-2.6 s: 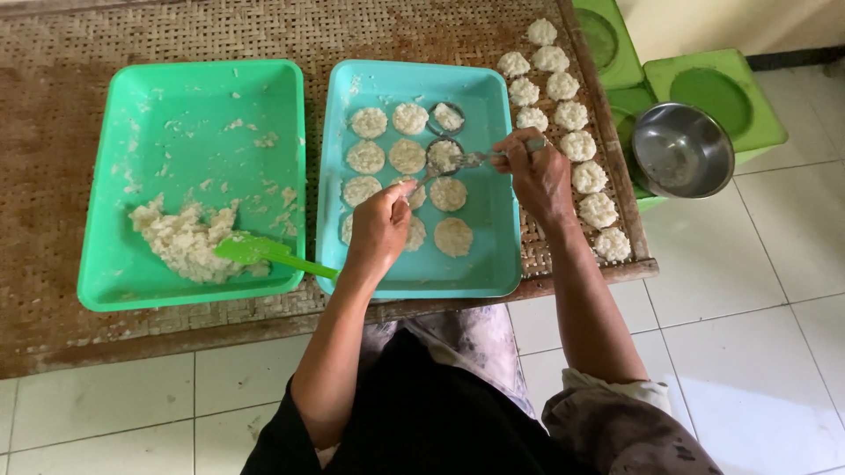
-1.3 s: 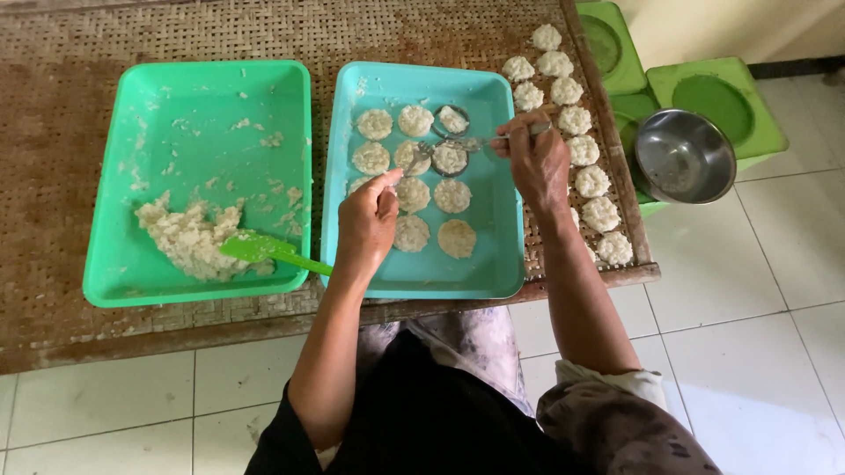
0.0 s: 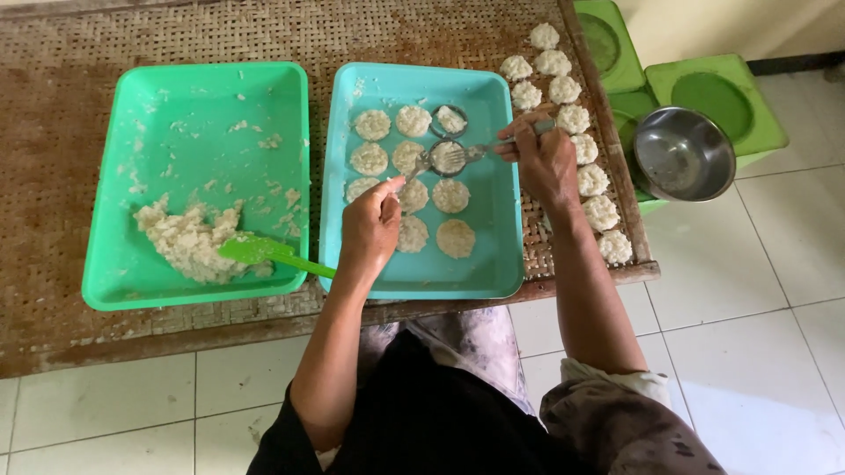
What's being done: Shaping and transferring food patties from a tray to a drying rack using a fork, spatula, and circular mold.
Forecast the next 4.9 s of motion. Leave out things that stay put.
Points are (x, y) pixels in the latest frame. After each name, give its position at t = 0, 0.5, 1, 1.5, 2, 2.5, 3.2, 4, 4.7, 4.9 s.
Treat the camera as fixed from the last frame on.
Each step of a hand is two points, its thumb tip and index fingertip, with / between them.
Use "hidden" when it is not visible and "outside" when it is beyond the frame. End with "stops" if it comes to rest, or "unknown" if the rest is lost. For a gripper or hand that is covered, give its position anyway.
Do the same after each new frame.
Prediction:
metal fork: (491, 146) (490, 139) (497, 138) (488, 116) (490, 103) (490, 104) (487, 106) (487, 113) (490, 107) (491, 106)
metal fork: (411, 174) (424, 171) (422, 155) (438, 135) (428, 132) (426, 132) (426, 134) (422, 131) (438, 137) (435, 138)
left hand: (390, 201)/(403, 180) (410, 191)/(421, 172) (408, 177)/(419, 161) (422, 155)/(432, 141) (418, 152)/(426, 137) (417, 150)/(425, 137) (417, 155)/(427, 141) (411, 153)/(424, 136) (428, 154)/(437, 139) (425, 151)/(433, 138)
right hand: (521, 126)/(503, 137) (520, 122)/(502, 129) (529, 119)/(509, 127) (507, 101)/(492, 106) (512, 89)/(496, 94) (515, 89)/(495, 92) (502, 92)/(487, 96) (502, 99)/(486, 105) (503, 95)/(489, 98) (517, 90)/(502, 95)

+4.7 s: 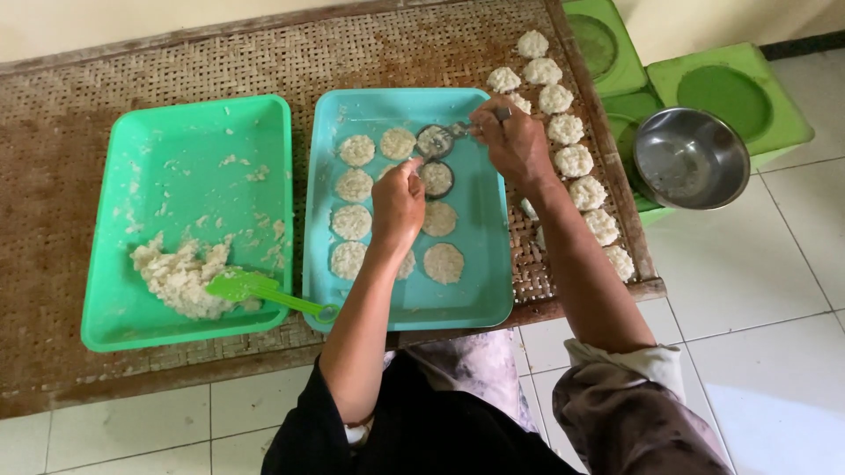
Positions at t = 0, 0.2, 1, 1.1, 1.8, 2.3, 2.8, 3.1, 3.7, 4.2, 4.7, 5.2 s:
metal fork: (473, 128) (474, 126) (479, 129) (479, 129) (473, 129) (480, 126) (476, 134) (489, 128) (458, 114) (258, 216) (235, 227) (244, 200)
metal fork: (422, 161) (420, 162) (398, 152) (397, 152) (394, 156) (395, 156) (395, 156) (414, 165) (342, 159) (124, 302) (111, 327) (81, 324)
left hand: (413, 179)/(423, 162) (410, 176)/(419, 162) (386, 173)/(396, 154) (385, 175)/(396, 156) (383, 178)/(394, 161) (383, 179)/(395, 160) (383, 180)/(394, 161) (405, 181)/(416, 167) (329, 196)/(334, 169) (129, 342)/(131, 309) (115, 363)/(117, 329) (94, 367)/(90, 328)
right hand: (484, 116)/(471, 118) (499, 109)/(484, 115) (505, 113)/(486, 119) (502, 112)/(482, 119) (488, 113)/(470, 119) (508, 111)/(488, 116) (497, 113)/(477, 121) (514, 108)/(493, 116) (487, 98)/(478, 102) (264, 192)/(257, 204) (239, 190)/(239, 199) (272, 168)/(262, 174)

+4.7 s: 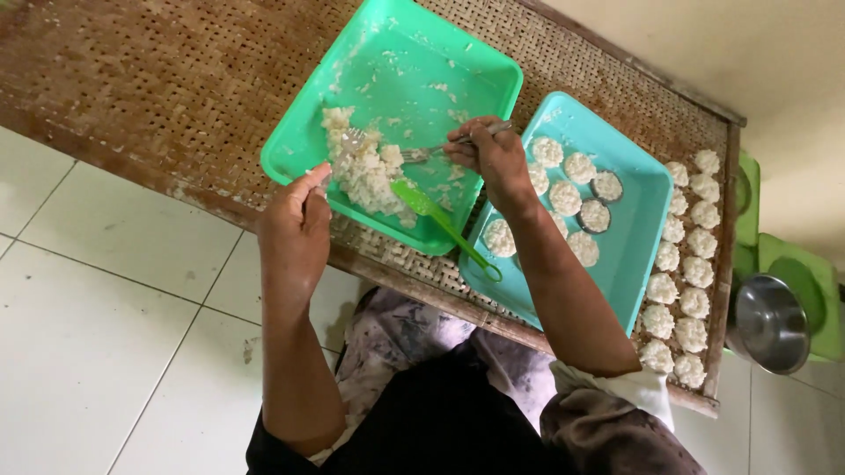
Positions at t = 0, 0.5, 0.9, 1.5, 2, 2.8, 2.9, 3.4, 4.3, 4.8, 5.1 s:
metal fork: (442, 149) (455, 131) (471, 137) (468, 141) (605, 158) (656, 193) (669, 202) (667, 204) (660, 210) (659, 212) (666, 206)
metal fork: (333, 164) (338, 148) (369, 151) (396, 157) (399, 164) stops
left hand: (317, 196)/(331, 168) (323, 191)/(337, 155) (346, 185)/(357, 152) (376, 188)/(389, 162) (380, 192)/(395, 170) stops
right hand: (477, 125)/(464, 130) (500, 125)/(488, 123) (517, 130)/(504, 129) (517, 137)/(503, 134) (662, 166)/(651, 161) (664, 213)/(653, 207) (692, 213)/(676, 204) (711, 212)/(689, 207) (702, 218)/(684, 213) (699, 218)/(683, 214) (708, 215)/(692, 210)

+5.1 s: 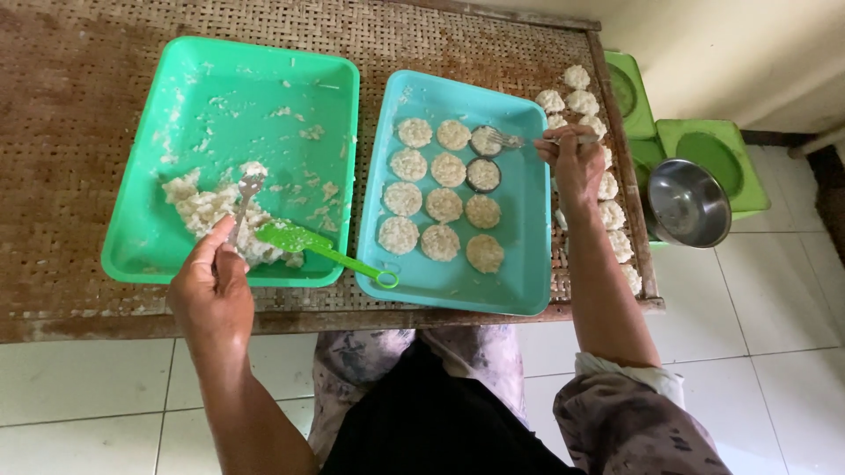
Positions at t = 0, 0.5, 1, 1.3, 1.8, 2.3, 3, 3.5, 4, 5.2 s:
metal fork: (533, 141) (530, 133) (533, 149) (532, 159) (286, 244) (276, 239) (209, 245) (228, 231) (212, 248) (212, 248)
metal fork: (239, 214) (237, 216) (237, 217) (232, 218) (199, 258) (189, 260) (110, 286) (118, 278) (120, 288) (112, 295)
left hand: (230, 251)/(235, 221) (229, 255)/(233, 222) (225, 258)/(233, 223) (221, 260)/(228, 224) (183, 296)/(132, 264) (175, 294)/(140, 283) (98, 322)/(97, 312) (108, 322)/(100, 311) (110, 325)/(80, 309) (375, 294)/(383, 274)
right hand: (571, 135)/(557, 136) (561, 127)/(548, 128) (571, 142)/(559, 144) (563, 156)/(549, 151) (302, 291)/(273, 290) (263, 292)/(245, 284) (220, 297)/(176, 296) (214, 287)/(183, 278) (405, 194)/(394, 177) (471, 183)/(488, 148)

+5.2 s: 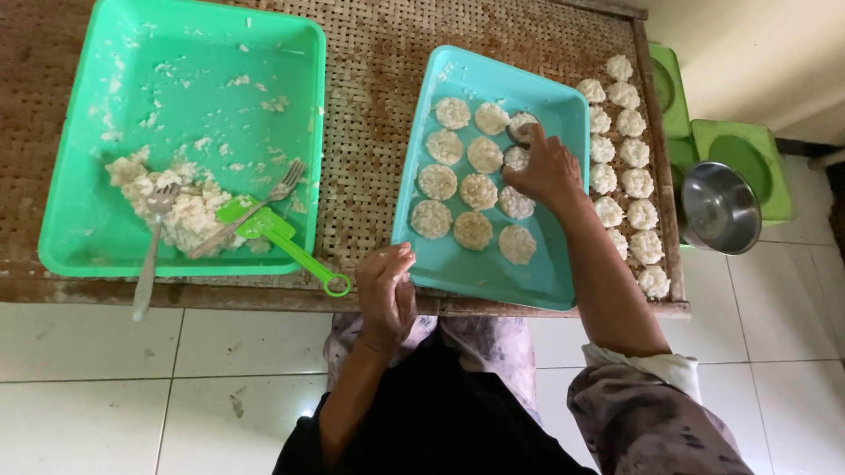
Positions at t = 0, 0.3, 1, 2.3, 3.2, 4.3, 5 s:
dark ring mold: (516, 160) (516, 158) (545, 146) (281, 146) stops
right hand: (503, 169)/(523, 134) (500, 171)/(522, 138) (549, 148)/(554, 147) (546, 95)/(553, 90) (512, 137)/(527, 104) (507, 132)/(529, 105) (509, 140)/(534, 113)

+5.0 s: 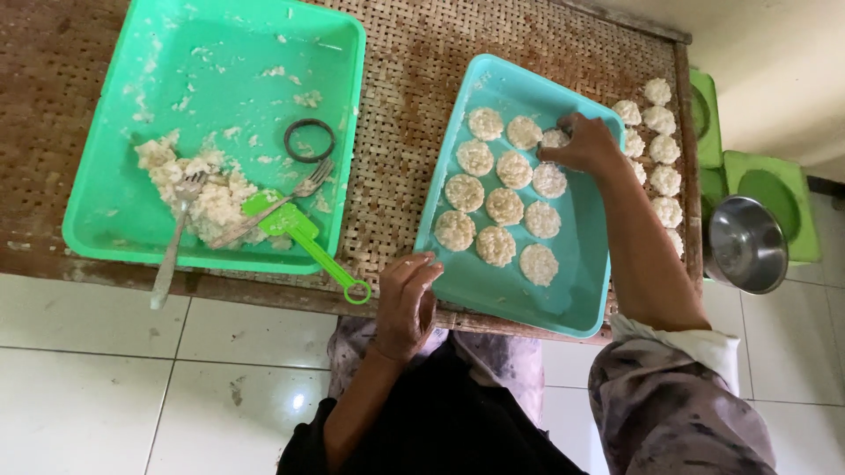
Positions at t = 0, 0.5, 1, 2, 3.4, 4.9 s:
green plastic spatula: (301, 235) (301, 235) (301, 235) (269, 211) (357, 135) (414, 68)
dark ring mold: (557, 140) (564, 144) (411, 95) (277, 142) stops
right hand: (534, 155)/(562, 129) (573, 136)/(573, 126) (417, 71)/(416, 66) (307, 276)/(278, 230) (378, 147)/(353, 138) (430, 84)/(417, 64)

